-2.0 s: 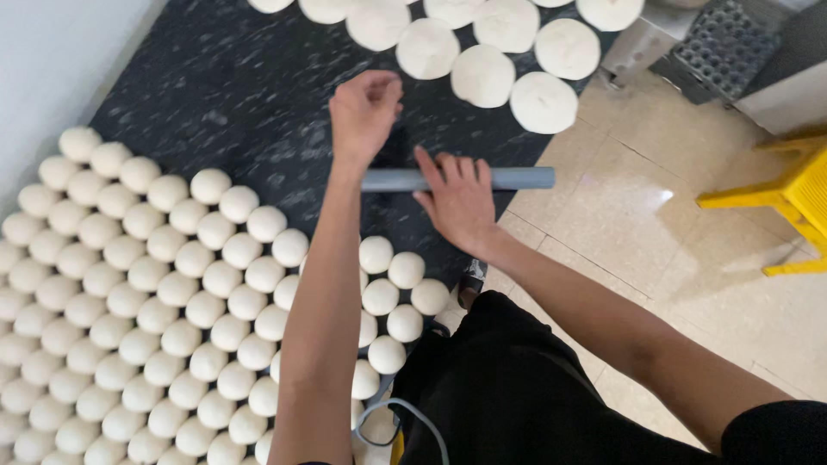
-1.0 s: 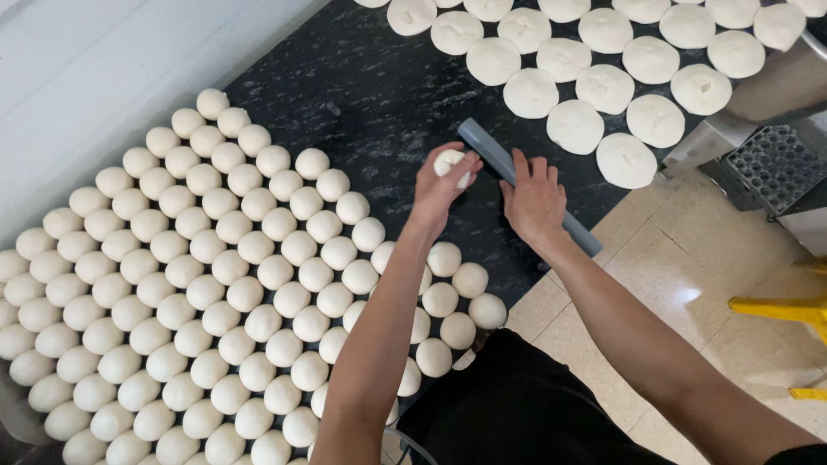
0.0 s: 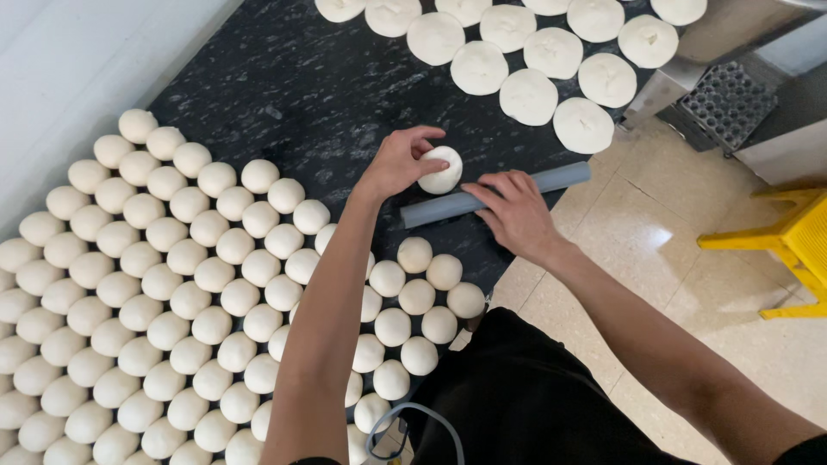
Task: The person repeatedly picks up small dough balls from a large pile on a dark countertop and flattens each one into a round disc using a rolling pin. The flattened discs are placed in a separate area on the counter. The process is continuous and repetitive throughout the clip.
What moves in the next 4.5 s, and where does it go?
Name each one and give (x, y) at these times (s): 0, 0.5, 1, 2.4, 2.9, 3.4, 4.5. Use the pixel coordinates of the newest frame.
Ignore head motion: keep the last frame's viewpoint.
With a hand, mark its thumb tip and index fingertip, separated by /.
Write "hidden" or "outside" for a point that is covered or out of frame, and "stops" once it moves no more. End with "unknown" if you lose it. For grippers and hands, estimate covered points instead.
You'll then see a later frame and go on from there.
gray rolling pin: (496, 194) (481, 179) (468, 162) (464, 182) (446, 172) (451, 149) (463, 166)
white dough piece: (441, 169) (426, 160) (411, 158) (386, 161) (353, 131) (288, 19) (252, 16)
white dough piece: (260, 176) (260, 176) (260, 176) (260, 176) (260, 176) hidden (304, 156)
left hand: (446, 165)/(442, 136) (436, 154)/(432, 137) (426, 150)/(422, 137) (389, 159)/(370, 149) (364, 128)/(359, 117) (283, 13)/(263, 16) (322, 160)/(301, 136)
right hand: (480, 214)/(467, 183) (444, 172)/(454, 127) (424, 136)/(438, 90) (426, 202)/(432, 157) (407, 194)/(405, 156) (395, 183)/(405, 138) (431, 177)/(428, 132)

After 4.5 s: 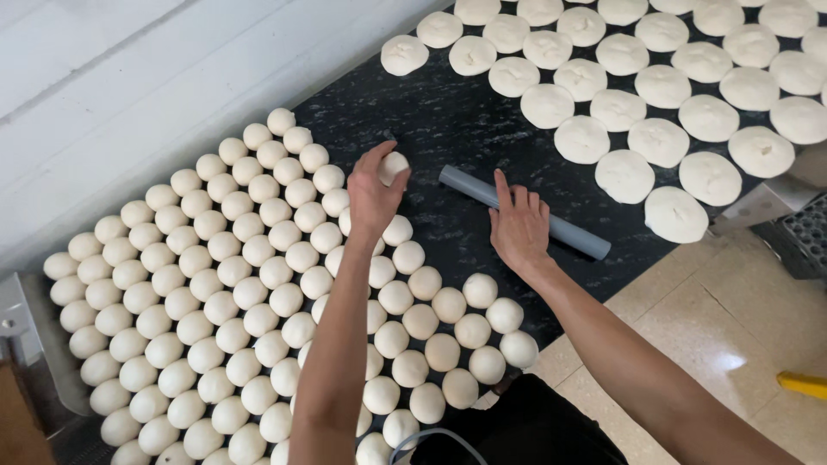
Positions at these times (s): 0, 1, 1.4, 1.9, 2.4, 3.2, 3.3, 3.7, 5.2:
gray rolling pin: (525, 212) (573, 215) (541, 229) (515, 220) (513, 226) (496, 200) (502, 224) (494, 195) (507, 194)
white dough piece: (393, 168) (490, 212) (476, 208) (480, 195) (467, 203) (451, 196) (452, 189) (447, 191) (358, 76)
left hand: (404, 176)/(393, 152) (513, 163)/(493, 133) (481, 203)/(484, 180) (489, 206)/(489, 191) (468, 201)/(464, 176) (460, 190)/(459, 179) (454, 184)/(451, 173) (454, 192)/(449, 181) (359, 64)/(345, 57)
right hand: (493, 215)/(500, 175) (551, 219)/(568, 195) (533, 247)/(535, 214) (492, 215)/(508, 184) (490, 224)/(502, 194) (463, 175)/(475, 137) (473, 225)/(484, 185) (458, 165)/(466, 130) (468, 210)/(476, 178)

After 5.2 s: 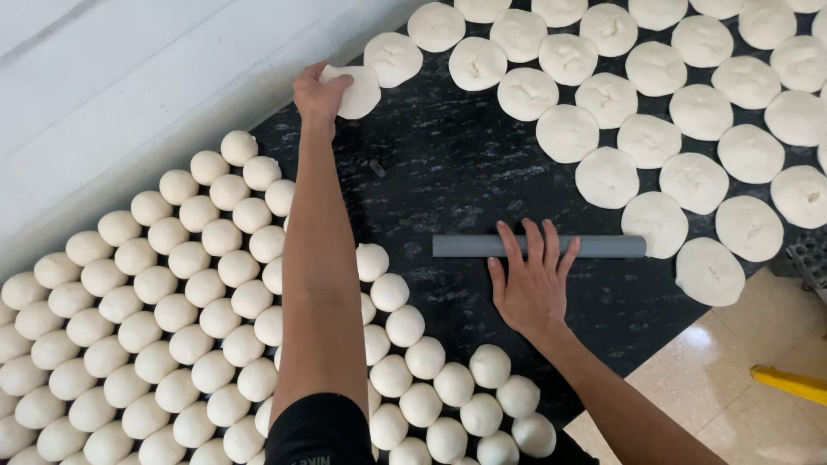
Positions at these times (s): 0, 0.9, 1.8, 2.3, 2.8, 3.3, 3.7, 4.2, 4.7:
gray rolling pin: (539, 245) (548, 261) (593, 256) (541, 285) (540, 284) (528, 268) (523, 246) (523, 252) (521, 259)
white dough piece: (371, 262) (410, 249) (480, 267) (491, 259) (484, 245) (473, 243) (474, 248) (466, 247) (457, 248)
left hand: (348, 71)/(328, 60) (419, 259)/(397, 226) (536, 214)/(515, 172) (494, 261)/(491, 228) (481, 222)/(472, 206) (477, 220)/(469, 203) (471, 231)/(465, 213) (465, 237)/(456, 212) (449, 232)/(430, 204)
right hand: (491, 262)/(501, 224) (503, 269)/(512, 232) (562, 256)/(578, 224) (519, 304)/(517, 264) (506, 290)/(516, 244) (490, 251)/(496, 206) (483, 208)/(496, 164) (483, 232)/(489, 191) (484, 261)/(491, 219)

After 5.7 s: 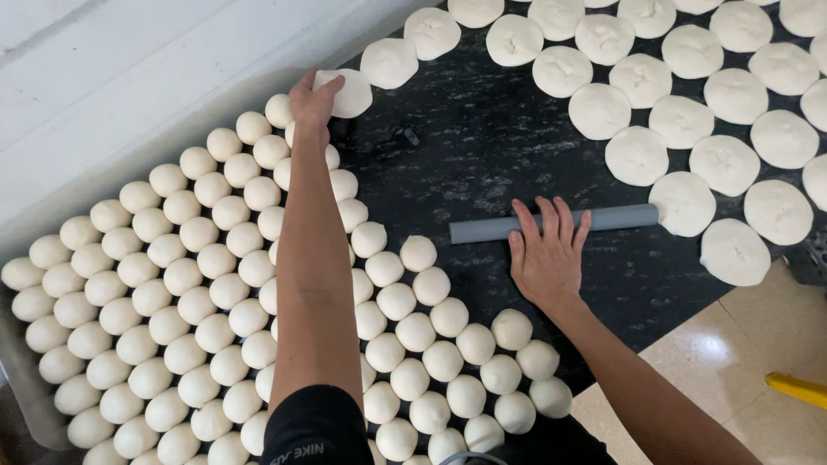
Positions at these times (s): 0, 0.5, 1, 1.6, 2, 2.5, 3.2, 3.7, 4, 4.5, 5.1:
gray rolling pin: (554, 223) (561, 221) (602, 257) (632, 257) (640, 275) (597, 260) (578, 229) (576, 233) (589, 264) (577, 252) (583, 253)
white dough piece: (344, 93) (361, 99) stops
white dough piece: (417, 253) (429, 255) (502, 228) (550, 254) (533, 257) (545, 229) (519, 213) (520, 221) (521, 210) (509, 218) (505, 196)
left hand: (338, 72)/(317, 62) (439, 257)/(429, 228) (479, 206)/(471, 181) (593, 224)/(591, 178) (562, 232)/(548, 198) (544, 232)/(537, 205) (531, 207)/(529, 189) (521, 216)/(517, 194) (516, 203)/(505, 189) (511, 205)/(501, 186) (503, 188)/(495, 165)
right hand: (512, 235)/(516, 203) (515, 231)/(521, 201) (563, 255)/(579, 220) (602, 256)/(627, 221) (611, 272)/(630, 240) (562, 257)/(579, 215) (542, 200)/(559, 156) (538, 208)/(549, 167) (542, 271)/(559, 226) (531, 253)/(542, 208) (534, 261)/(543, 221)

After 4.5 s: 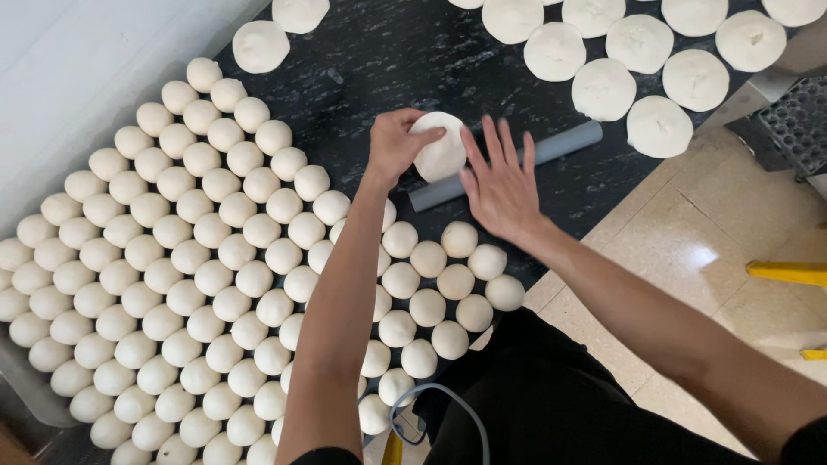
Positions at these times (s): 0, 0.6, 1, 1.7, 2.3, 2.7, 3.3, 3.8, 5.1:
gray rolling pin: (505, 165) (512, 165) (520, 163) (523, 158) (554, 172) (579, 171) (557, 185) (514, 157) (508, 169)
white dough piece: (439, 146) (429, 123) (396, 13) (386, 10) stops
white dough piece: (386, 213) (386, 213) (386, 213) (389, 226) (449, 150) (485, 175) (474, 170) (464, 157) (444, 142)
left hand: (441, 134)/(432, 120) (429, 118)/(420, 98) (391, 8)/outside (404, 223)/(387, 200) (442, 129)/(441, 112) (514, 143)/(501, 99) (472, 170)/(461, 146) (472, 149)/(465, 138) (440, 129)/(435, 119)
right hand: (463, 174)/(466, 129) (469, 183)/(471, 142) (476, 182)/(477, 147) (477, 175)/(478, 145) (515, 171)/(529, 135) (547, 167)/(566, 129) (537, 206)/(526, 174) (478, 133)/(483, 90) (467, 175)/(473, 129)

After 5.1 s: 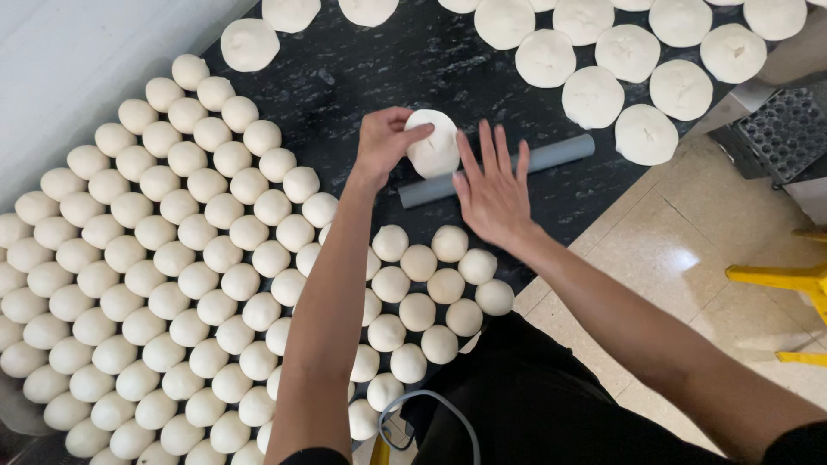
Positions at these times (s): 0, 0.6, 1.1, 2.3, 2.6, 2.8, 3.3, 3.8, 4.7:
gray rolling pin: (496, 171) (489, 174) (477, 164) (510, 153) (532, 174) (532, 190) (538, 192) (540, 184) (505, 187)
white dough piece: (433, 142) (419, 148) (405, 145) (342, 49) stops
white dough piece: (390, 243) (390, 243) (390, 243) (399, 251) (394, 207) (425, 176) (439, 200) (437, 182) (440, 166)
left hand: (429, 130)/(424, 120) (415, 133)/(408, 122) (408, 140)/(400, 125) (397, 273)/(414, 241) (407, 228)/(384, 177) (430, 164)/(429, 143) (487, 167)/(470, 121) (439, 184)/(428, 162) (434, 161)/(420, 140)
right hand: (455, 176)/(461, 130) (451, 187)/(455, 144) (433, 173)/(428, 130) (462, 176)/(464, 141) (486, 192)/(488, 157) (495, 189)/(502, 153) (508, 187)/(526, 147) (518, 202)/(514, 168) (471, 202)/(478, 159)

